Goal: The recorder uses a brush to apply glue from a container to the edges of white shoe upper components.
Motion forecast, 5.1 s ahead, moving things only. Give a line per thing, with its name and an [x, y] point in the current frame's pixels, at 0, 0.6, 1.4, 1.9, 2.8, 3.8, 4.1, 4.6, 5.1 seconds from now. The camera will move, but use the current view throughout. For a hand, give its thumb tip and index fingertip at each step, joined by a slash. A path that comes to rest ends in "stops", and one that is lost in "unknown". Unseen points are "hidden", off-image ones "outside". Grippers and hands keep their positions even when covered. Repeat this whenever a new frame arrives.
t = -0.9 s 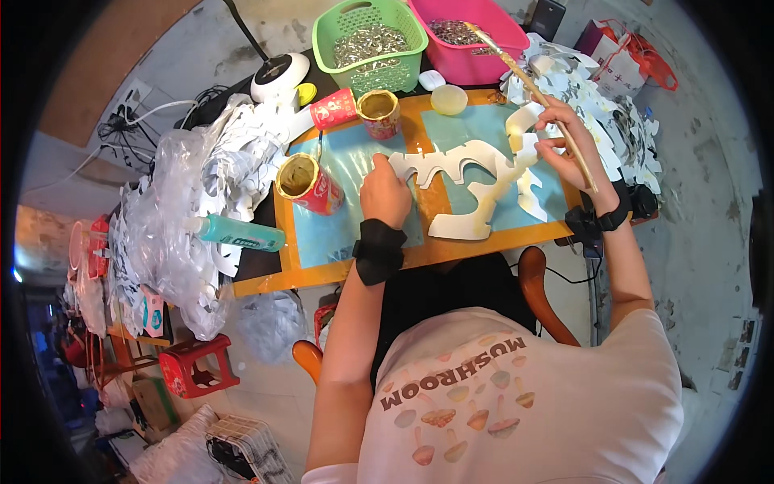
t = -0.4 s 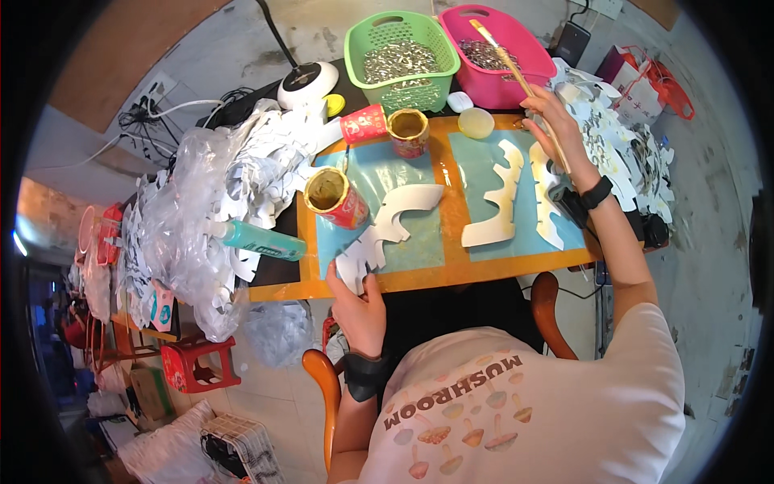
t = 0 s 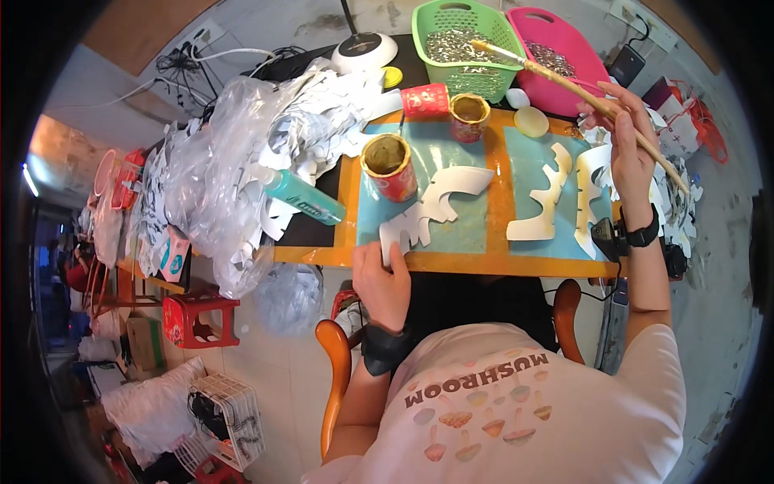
long wooden glue brush: [593, 100] [562, 136] [394, 114] [416, 137] [500, 135] [497, 147] [523, 112] [537, 51] [517, 180]
large red glue can: [389, 167] [389, 167] [389, 170] [404, 184] [392, 169] [379, 169] stops
white notched shoe upper piece: [435, 200] [436, 204] [436, 204] [436, 204] [436, 204] [436, 204] [435, 207] [446, 207] [448, 214]
white notched shoe upper piece: [420, 213] [321, 296] [292, 239] stops
left hand: [392, 243]/[382, 241] [271, 271]/[268, 253] [407, 189]/[356, 147] [416, 194]/[369, 154] [408, 188]/[356, 143] [401, 268]/[388, 245] [400, 263]/[395, 245] [439, 272]/[430, 258] [433, 277]/[431, 270]
right hand: [621, 110]/[594, 90] [599, 134]/[585, 129] [378, 132]/[400, 128] [392, 152]/[415, 149] [529, 101]/[533, 116] [534, 133]/[530, 140] [574, 126]/[566, 128] [589, 103]/[567, 86] [564, 186]/[550, 174]

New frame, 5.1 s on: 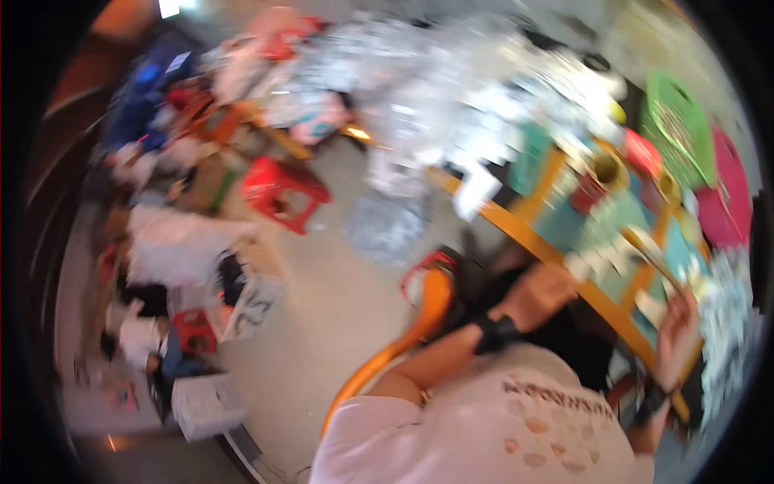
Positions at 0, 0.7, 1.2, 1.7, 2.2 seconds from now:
long wooden glue brush: [659, 266] [632, 313] [649, 312] [647, 312] [662, 306]
left hand: [565, 299]/[569, 292] [554, 296]/[566, 289] [554, 296]/[566, 289] [546, 295]/[560, 288] [539, 290]/[553, 282]
right hand: [686, 296]/[681, 279] [650, 323]/[651, 319] [657, 329]/[660, 325] [660, 323]/[662, 319] [667, 317]/[668, 314]

